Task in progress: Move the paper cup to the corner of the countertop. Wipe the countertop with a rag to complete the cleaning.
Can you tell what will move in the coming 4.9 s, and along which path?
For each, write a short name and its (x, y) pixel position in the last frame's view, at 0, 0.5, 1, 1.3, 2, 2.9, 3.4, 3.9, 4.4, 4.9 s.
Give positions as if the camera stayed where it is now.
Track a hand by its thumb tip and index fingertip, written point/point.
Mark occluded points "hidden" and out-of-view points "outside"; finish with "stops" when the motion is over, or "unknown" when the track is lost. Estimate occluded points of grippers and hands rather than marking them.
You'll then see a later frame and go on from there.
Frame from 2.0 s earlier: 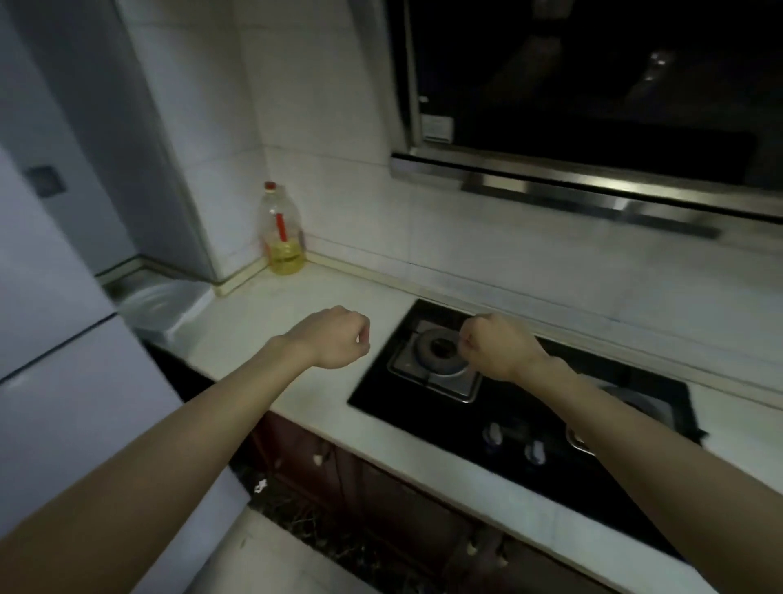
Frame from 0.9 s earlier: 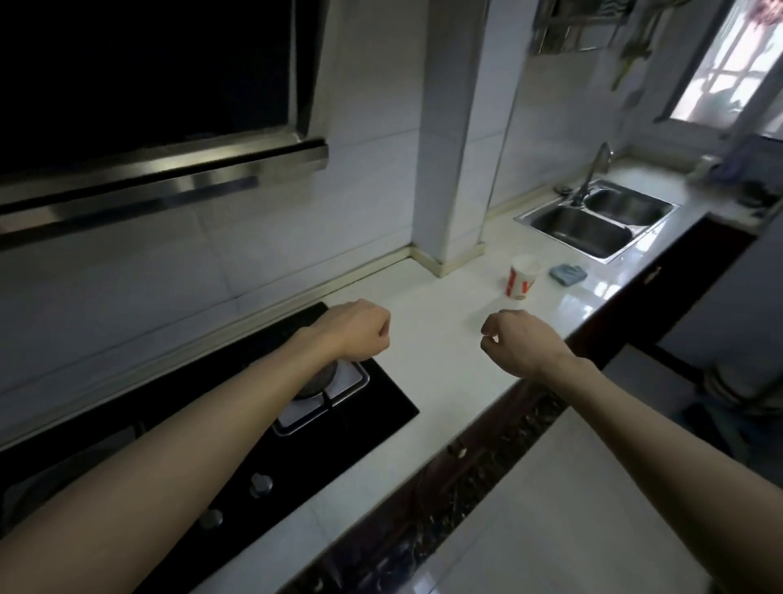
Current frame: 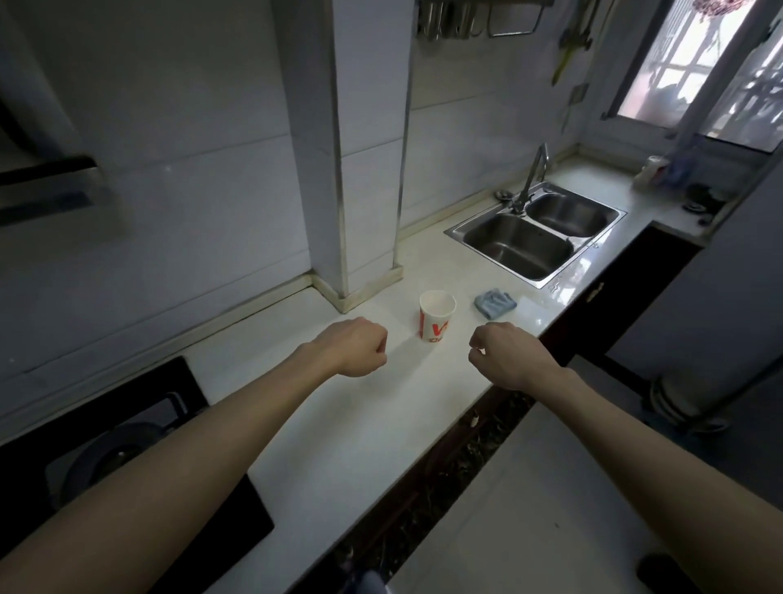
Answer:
white paper cup with red logo: (436, 316) (436, 316) (436, 313) (428, 314) (347, 299) (301, 286) (308, 287) stops
left hand: (380, 349)/(376, 351) (400, 324)/(396, 324) (422, 313)/(414, 305) (435, 310)/(422, 306) (343, 297)/(339, 295) (299, 287)/(301, 277) (330, 288)/(330, 293) (401, 310)/(398, 315) (492, 338)/(485, 341) (519, 377)/(499, 361)
right hand: (475, 346)/(479, 348) (463, 309)/(470, 310) (443, 317)/(445, 282) (433, 321)/(433, 284) (355, 305)/(344, 271) (305, 294)/(298, 261) (354, 274)/(345, 263) (445, 293)/(441, 292) (507, 304)/(490, 294) (510, 330)/(491, 308)

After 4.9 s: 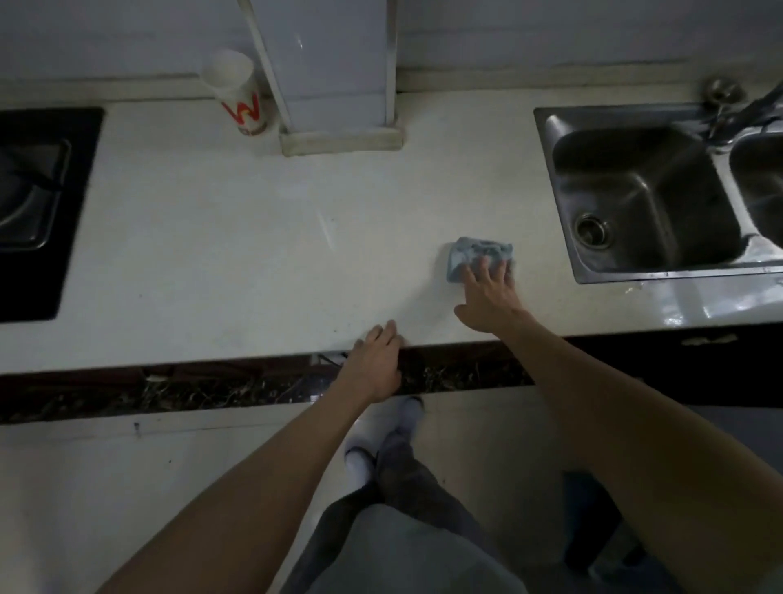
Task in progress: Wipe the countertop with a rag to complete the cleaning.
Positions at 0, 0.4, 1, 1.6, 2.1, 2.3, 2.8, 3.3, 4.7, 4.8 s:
folded blue-grey rag: (481, 260) (482, 317) (517, 313) (539, 216) (516, 118) (516, 100) (456, 100) (424, 102) (513, 127) (518, 126)
left hand: (392, 369)/(398, 333) (398, 381)/(396, 335) (439, 345)/(443, 320) (459, 243)/(445, 211) (458, 231)/(437, 195) (456, 242)/(437, 197) (453, 244)/(436, 194) (450, 245)/(435, 195) (448, 231)/(437, 197) (446, 226)/(433, 196)
right hand: (457, 309)/(465, 263) (457, 371)/(468, 319) (483, 359)/(505, 310) (514, 258)/(526, 213) (495, 155)/(501, 120) (496, 129)/(501, 97) (430, 128)/(438, 98) (419, 139)/(410, 102) (510, 162)/(499, 128) (510, 164)/(504, 127)

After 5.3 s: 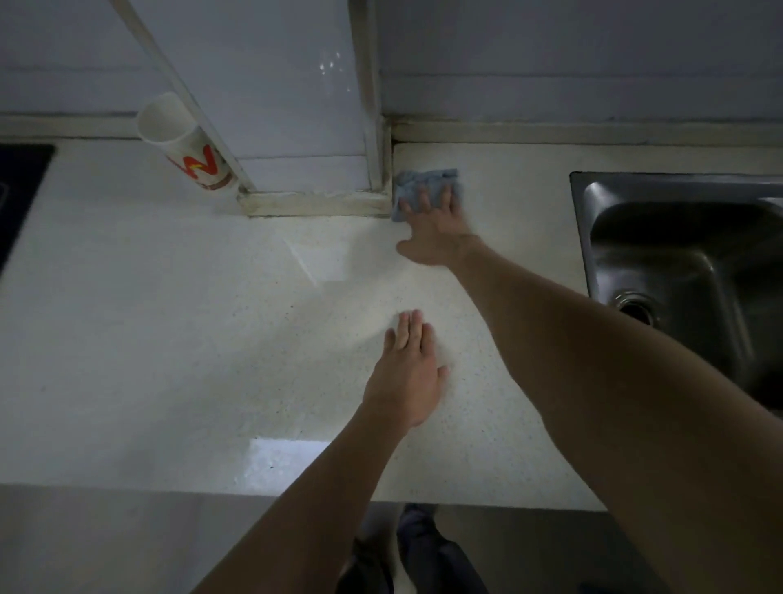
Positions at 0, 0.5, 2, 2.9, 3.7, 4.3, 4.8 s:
folded blue-grey rag: (426, 194) (557, 218) (383, 351) (391, 445) (472, 491) (360, 414) (371, 245)
left hand: (443, 361)/(423, 315) (435, 364)/(420, 318) (347, 508)/(342, 461) (327, 531)/(336, 482) (282, 527)/(296, 498) (265, 480)/(282, 450) (249, 384)/(258, 352)
right hand: (405, 244)/(405, 195) (523, 261)/(532, 217) (367, 418)/(365, 356) (360, 509)/(370, 443) (415, 537)/(455, 479) (328, 473)/(343, 405) (338, 292)/(354, 244)

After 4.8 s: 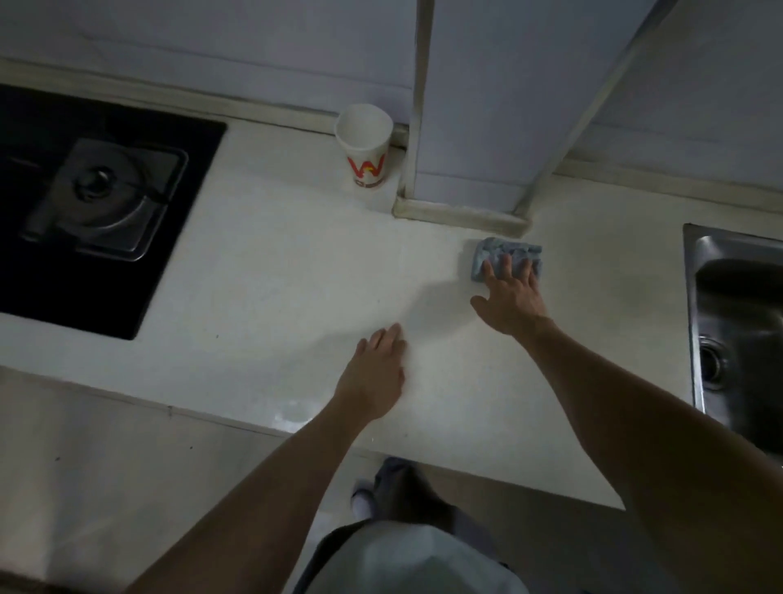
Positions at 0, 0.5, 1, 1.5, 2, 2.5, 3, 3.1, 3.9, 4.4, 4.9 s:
folded blue-grey rag: (507, 261) (440, 239) (494, 251) (385, 268) (504, 309) (395, 327) (414, 382) (388, 390) (386, 439) (319, 393) (337, 309)
left hand: (399, 363)/(401, 336) (392, 360)/(396, 330) (384, 369)/(392, 346) (351, 397)/(365, 369) (346, 419)/(364, 389) (319, 444)/(337, 410) (306, 436)/(339, 413) (305, 434)/(337, 410) (280, 466)/(300, 433) (268, 411)/(287, 377) (262, 355)/(280, 324)
right hand: (470, 296)/(487, 256) (400, 269)/(420, 234) (475, 286)/(481, 246) (361, 310)/(370, 263) (469, 341)/(491, 301) (401, 367)/(386, 329) (381, 422)/(402, 372) (361, 437)/(373, 382) (335, 482)/(368, 431) (279, 436)/(304, 383) (305, 353)/(324, 303)

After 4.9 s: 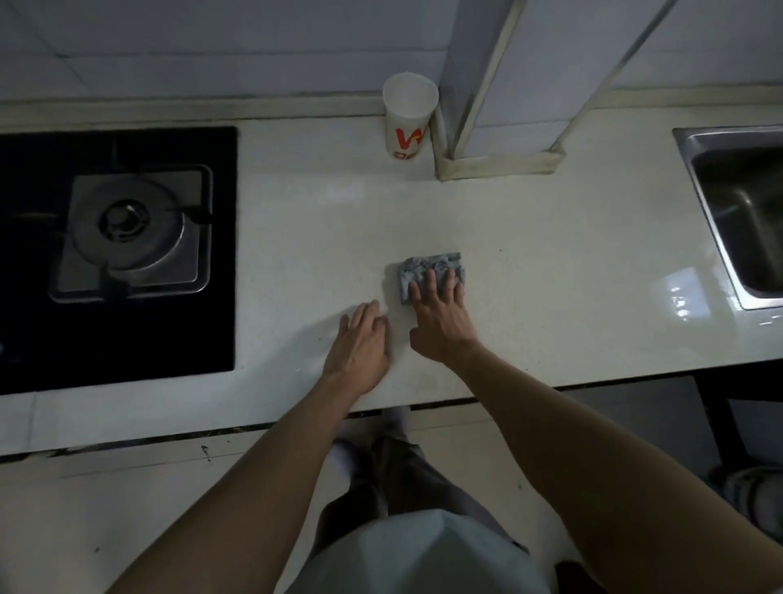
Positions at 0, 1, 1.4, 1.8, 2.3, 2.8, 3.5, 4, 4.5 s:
folded blue-grey rag: (432, 277) (407, 175) (359, 186) (351, 152) (349, 124) (259, 136) (342, 165) (349, 187) (308, 198)
left hand: (381, 340)/(380, 308) (370, 293)/(367, 271) (325, 283)/(318, 257) (327, 257)/(318, 234) (331, 262)/(318, 233) unknown
right hand: (415, 327)/(414, 276) (389, 225)/(389, 178) (337, 237)/(341, 186) (327, 200)/(336, 147) (323, 169)/(337, 120) (235, 187)/(239, 132) (307, 207)/(326, 162) (334, 242)/(338, 187) (280, 247)/(290, 196)

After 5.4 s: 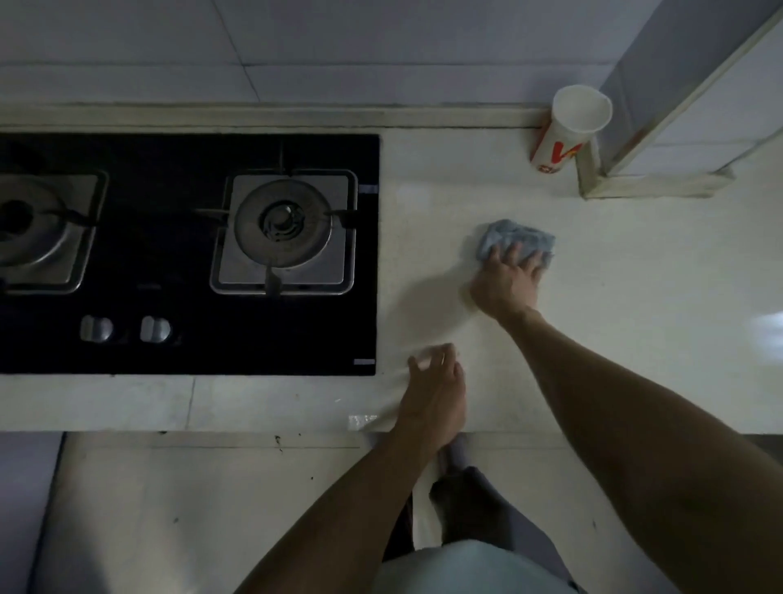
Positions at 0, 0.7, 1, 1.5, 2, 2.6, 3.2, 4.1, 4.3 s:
folded blue-grey rag: (516, 245) (586, 272) (513, 279) (489, 300) (522, 312) (505, 348) (465, 371) (467, 405) (544, 406)
left hand: (453, 395)/(447, 356) (460, 419)/(456, 393) (452, 435)/(436, 397) (450, 441)/(436, 409) (428, 462)/(420, 414) (413, 472)/(416, 430) (372, 471)/(373, 437) (407, 461)/(404, 430) (458, 463)/(456, 443)
right hand: (476, 280)/(498, 240) (557, 324)/(572, 275) (480, 315)/(494, 276) (512, 345)/(483, 323) (484, 355)/(500, 308) (501, 404)/(494, 352) (429, 420)/(443, 365) (475, 469)/(454, 419) (549, 471)/(530, 420)

